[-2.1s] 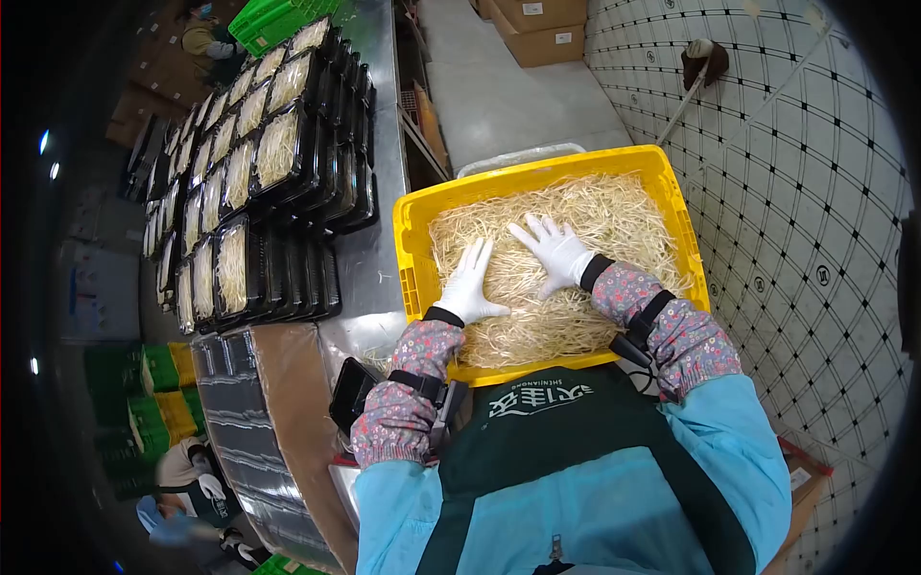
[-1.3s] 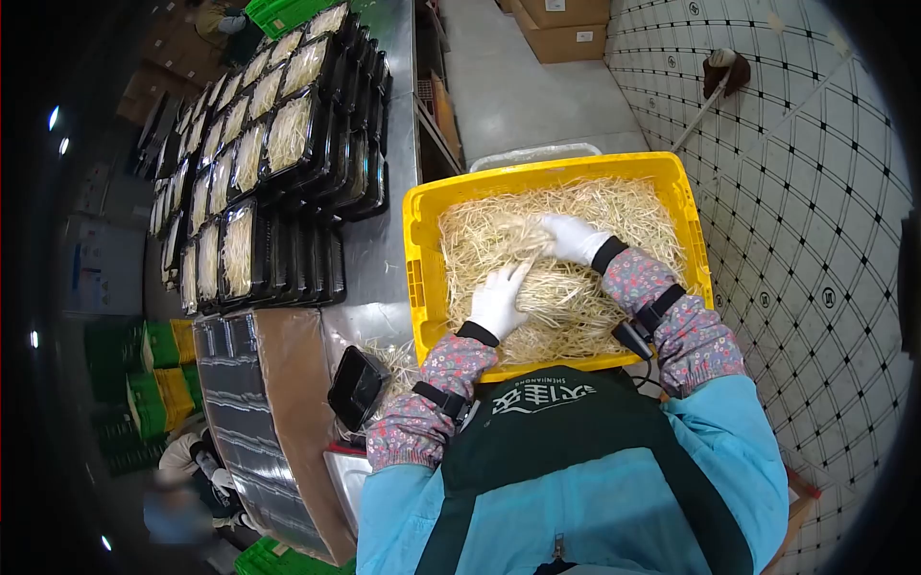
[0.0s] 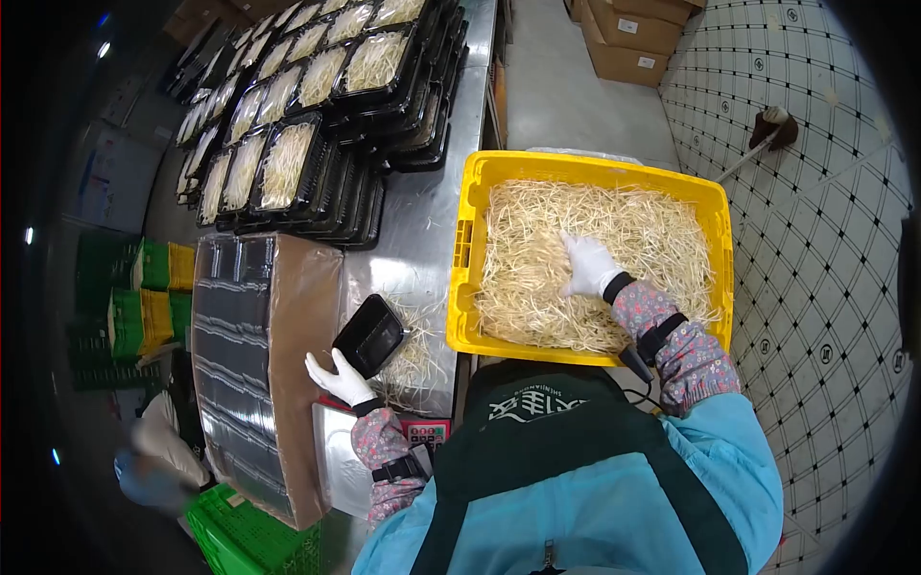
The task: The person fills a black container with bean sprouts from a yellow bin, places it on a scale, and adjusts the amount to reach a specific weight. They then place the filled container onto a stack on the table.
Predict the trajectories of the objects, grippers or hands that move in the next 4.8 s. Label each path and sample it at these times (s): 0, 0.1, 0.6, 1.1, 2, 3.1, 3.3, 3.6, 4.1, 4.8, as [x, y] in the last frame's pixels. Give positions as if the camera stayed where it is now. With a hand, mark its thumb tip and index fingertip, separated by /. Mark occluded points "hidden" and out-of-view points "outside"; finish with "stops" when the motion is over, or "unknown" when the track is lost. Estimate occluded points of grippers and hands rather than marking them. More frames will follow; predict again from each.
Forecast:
black plastic tray: [370, 335] [370, 335] [375, 348] [416, 375] [317, 413] [333, 464] [336, 469] [337, 461] stops
handful of bean sprouts: hidden hidden [572, 271] [572, 267] [373, 369] [338, 447] [341, 463] stops
small pinch of bean sprouts: hidden hidden hidden hidden hidden hidden hidden hidden [318, 375] [316, 468]
left hand: [333, 351]/[307, 355] [341, 361]/[320, 371] [345, 378]/[347, 379] [366, 400]/[360, 389] [339, 409]/[298, 406] [332, 477]/[308, 474] [335, 473]/[318, 468] [328, 466]/[318, 462] [322, 490]/[310, 483] [319, 506]/[292, 508]
right hand: [565, 297]/[566, 234] [565, 308]/[561, 249] [569, 308]/[558, 249] [570, 299]/[557, 245] [392, 368]/[355, 351] [353, 478]/[322, 470] [354, 475]/[318, 467] [345, 436]/[332, 425] [325, 375]/[330, 368] [318, 465]/[308, 461]

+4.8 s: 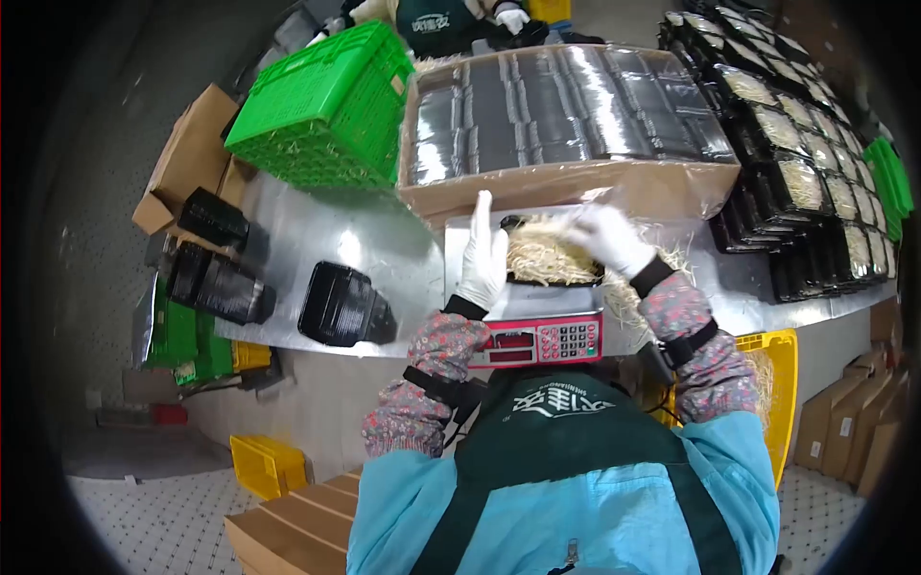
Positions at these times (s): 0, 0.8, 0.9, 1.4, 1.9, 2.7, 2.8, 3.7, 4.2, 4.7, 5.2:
black plastic tray: [551, 252] [551, 252] [551, 252] [550, 249] [504, 262] [537, 242] [538, 241] [543, 252] stops
handful of bean sprouts: [550, 257] [550, 257] [550, 257] [550, 249] [512, 262] [530, 245] [531, 245] [545, 254] [548, 255] [538, 255] [539, 256]
clear plastic lid: hidden hidden hidden hidden hidden hidden hidden [630, 127] [642, 185] [539, 249] [539, 252]
left hand: [502, 236]/[487, 198] [502, 290]/[476, 221] [508, 289]/[485, 216] [556, 258]/[553, 232] [514, 287]/[492, 237] [564, 264]/[555, 230] [566, 271]/[554, 230] [527, 254]/[513, 230] [515, 250]/[525, 233] [493, 270]/[485, 253] [489, 237]/[491, 235]
right hand: [566, 235]/[561, 220] [657, 269]/[662, 247] [638, 237]/[645, 205] [539, 254]/[555, 224] [596, 215]/[605, 192] [531, 234]/[544, 206] [534, 235]/[541, 209] [647, 119]/[643, 106] [671, 158]/[665, 138] [587, 253]/[592, 225] [566, 220]/[569, 223]

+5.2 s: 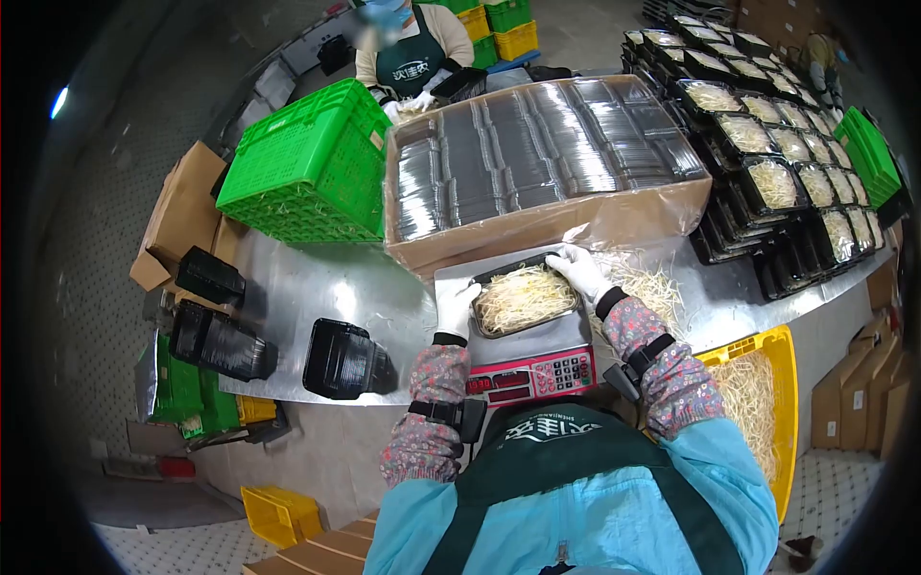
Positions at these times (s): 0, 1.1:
black plastic tray: [525, 295] [638, 335]
handful of bean sprouts: [525, 298] [636, 336]
clear plastic lid: [525, 293] [639, 333]
left hand: [476, 285]/[478, 282] [592, 301]/[596, 289]
right hand: [547, 260]/[550, 263] [661, 316]/[657, 305]

